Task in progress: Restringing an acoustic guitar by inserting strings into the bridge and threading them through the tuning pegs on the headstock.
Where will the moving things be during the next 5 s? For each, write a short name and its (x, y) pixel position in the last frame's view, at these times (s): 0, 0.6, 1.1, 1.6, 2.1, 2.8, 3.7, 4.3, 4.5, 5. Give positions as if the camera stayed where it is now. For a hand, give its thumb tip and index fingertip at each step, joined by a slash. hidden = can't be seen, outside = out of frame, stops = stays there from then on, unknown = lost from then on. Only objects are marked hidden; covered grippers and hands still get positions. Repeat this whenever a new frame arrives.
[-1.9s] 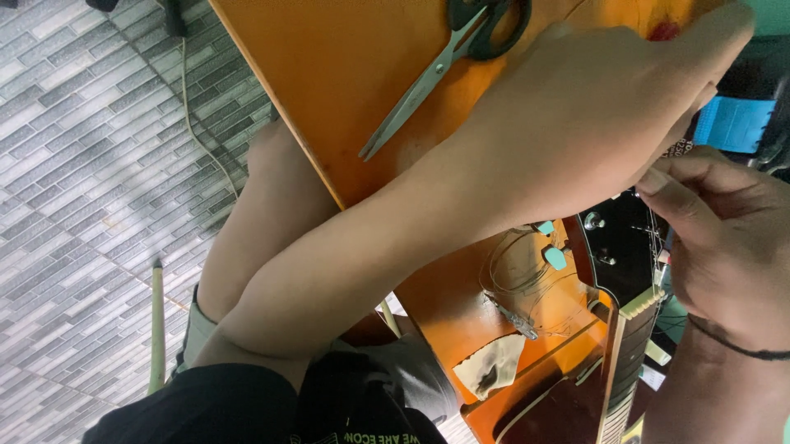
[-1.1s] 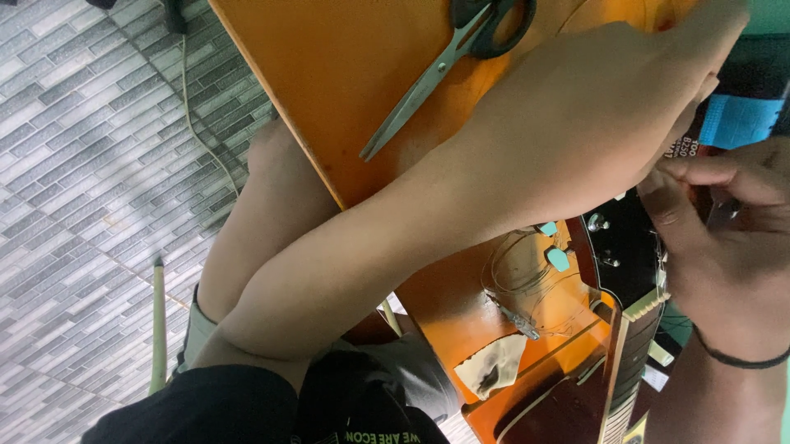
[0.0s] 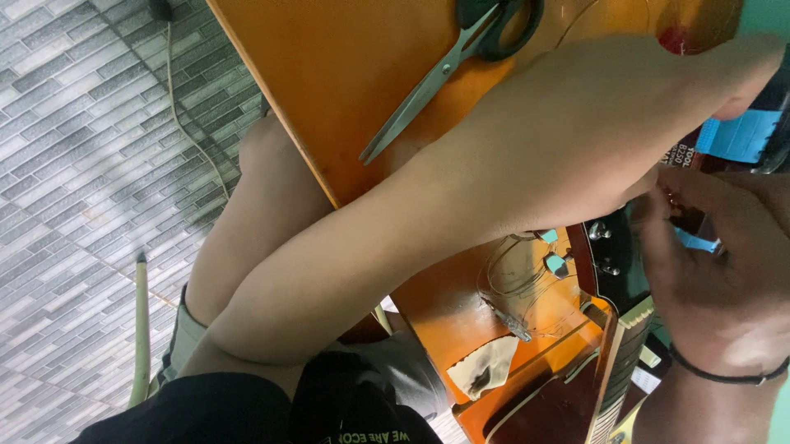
thin steel guitar string: hidden hidden hidden hidden hidden (668, 230) (680, 227) (677, 218) (673, 216) (667, 207)
left hand: (617, 153)/(693, 114) (690, 142)/(692, 118) (634, 138)/(682, 147) (690, 163)/(716, 149) (683, 149)/(738, 141) (695, 142)/(741, 147) (644, 200)/(672, 160) (668, 162)/(670, 168) (669, 174)/(676, 165) (681, 170)/(661, 166)
right hand: (638, 186)/(663, 175) (658, 162)/(657, 171) (662, 160)/(681, 170) (659, 163)/(677, 164) (661, 159)/(669, 171) (679, 149)/(686, 146) (661, 172)/(660, 142) (660, 167)/(667, 139) (658, 157)/(661, 135) (654, 152)/(660, 133)

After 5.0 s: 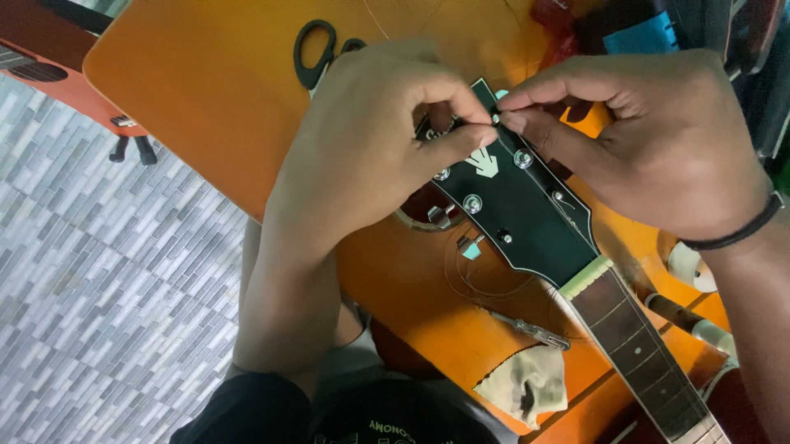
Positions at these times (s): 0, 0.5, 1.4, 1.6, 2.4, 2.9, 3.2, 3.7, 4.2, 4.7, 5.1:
thin steel guitar string: (538, 163) (521, 149) (543, 163) stops
left hand: (497, 127)/(482, 130) (493, 133)/(484, 126) (501, 121)/(487, 110) (497, 120)/(471, 105) (495, 124)/(451, 75) (505, 127)/(491, 90) (501, 124)/(491, 99) (495, 119)/(473, 130) (490, 117)/(465, 126) (488, 117)/(465, 124) (496, 126)/(482, 112)
right hand: (520, 115)/(515, 97) (501, 165)/(511, 138) (541, 116)/(535, 108) (523, 114)/(516, 96) (543, 133)/(531, 100) (524, 126)/(530, 114) (528, 132)/(519, 107) (527, 123)/(525, 104) (546, 132)/(522, 99) (541, 136)/(531, 103) (529, 128)/(523, 100)

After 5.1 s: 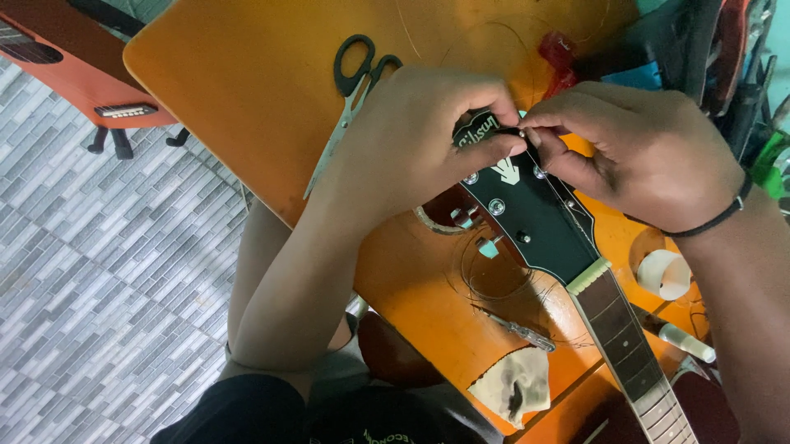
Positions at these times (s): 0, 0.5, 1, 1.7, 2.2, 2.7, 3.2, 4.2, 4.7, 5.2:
thin steel guitar string: (554, 176) (554, 179) (553, 178) (555, 173) (554, 175) (546, 181) (524, 149) (522, 142) (552, 175) (559, 184)
left hand: (523, 139)/(508, 127) (521, 135)/(493, 143) (523, 140)/(502, 137) (504, 129)/(517, 137) (514, 139)/(494, 128) (504, 134)/(533, 129) (514, 120)/(499, 134) (509, 112)/(498, 122) (505, 123)/(500, 124) (511, 137)/(502, 136)
right hand: (535, 146)/(533, 120) (543, 140)/(539, 123) (539, 133)/(537, 126) (540, 113)/(534, 127) (533, 109)/(550, 135) (570, 132)/(576, 128) (534, 150)/(544, 152) (535, 144)/(540, 139) (537, 125)/(522, 118) (540, 139)/(508, 117)

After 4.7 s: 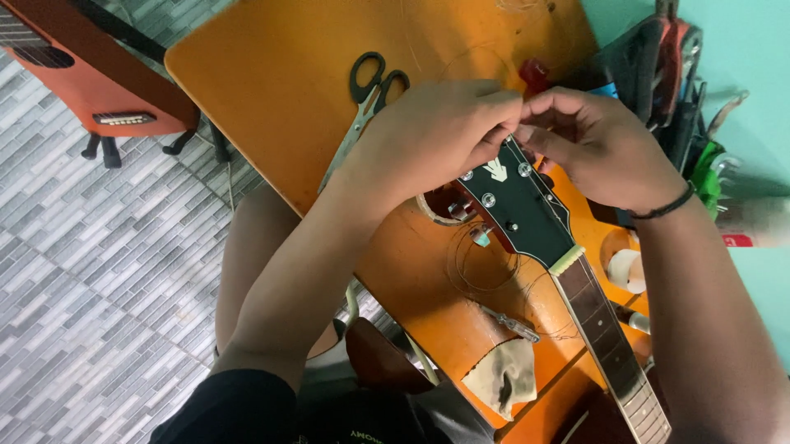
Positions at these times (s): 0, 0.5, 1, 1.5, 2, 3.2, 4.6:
left hand: (496, 131)/(493, 131) (503, 140)/(497, 137) (497, 139)/(496, 143) (500, 141)/(492, 146) (504, 137)/(492, 140) (505, 141)/(497, 138) (508, 144)/(497, 142)
right hand: (521, 135)/(508, 129) (525, 145)/(498, 127) (520, 135)/(486, 115) (521, 122)/(494, 134) (535, 132)/(549, 164) (529, 127)/(523, 148) (544, 143)/(539, 162)

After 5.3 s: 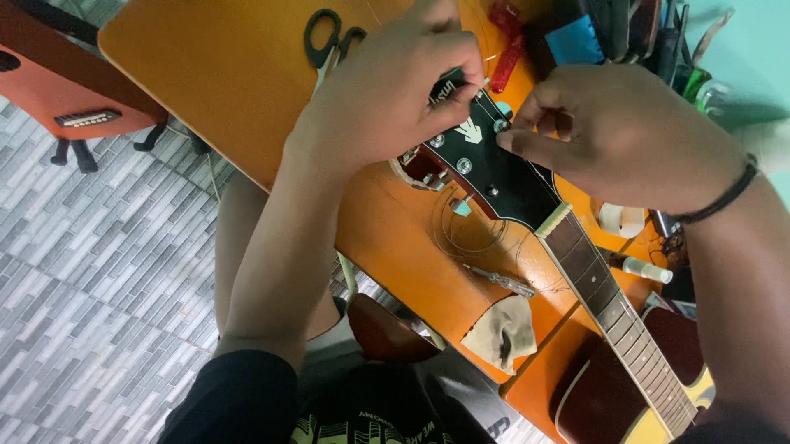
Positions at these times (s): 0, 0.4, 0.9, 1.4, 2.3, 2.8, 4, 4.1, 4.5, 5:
right hand: (505, 142)/(527, 144) (516, 146)/(527, 145) (519, 158)/(538, 157) (552, 166)/(569, 180) (556, 172)/(573, 210) (565, 165)/(580, 217) (513, 73)/(527, 120) (492, 83)/(519, 122) (497, 81)/(488, 98) (494, 94)/(476, 102)

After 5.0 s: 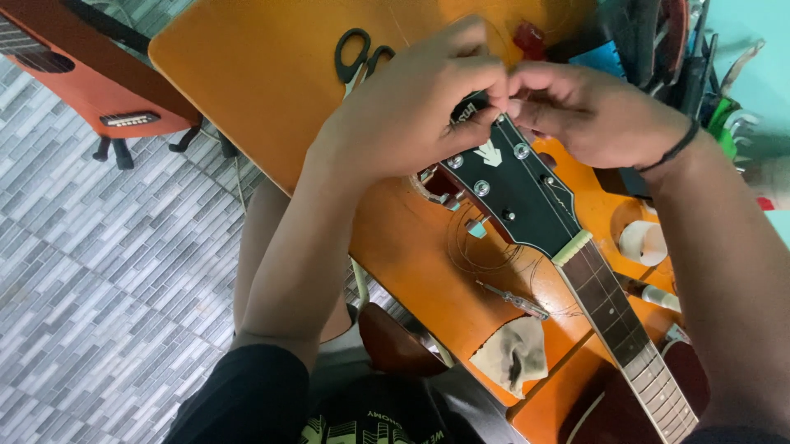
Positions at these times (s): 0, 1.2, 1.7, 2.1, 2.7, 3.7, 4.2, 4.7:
left hand: (493, 110)/(490, 111) (492, 112)/(482, 120) (490, 116)/(482, 124) (486, 114)/(479, 125) (495, 114)/(485, 124) (501, 120)/(495, 119) (501, 122)/(496, 125) (491, 117)/(486, 116)
right hand: (515, 114)/(497, 121) (528, 105)/(534, 135) (508, 111)/(502, 126) (547, 117)/(529, 107) (523, 97)/(524, 120) (504, 105)/(504, 122) (532, 118)/(532, 124) (508, 108)/(500, 125)

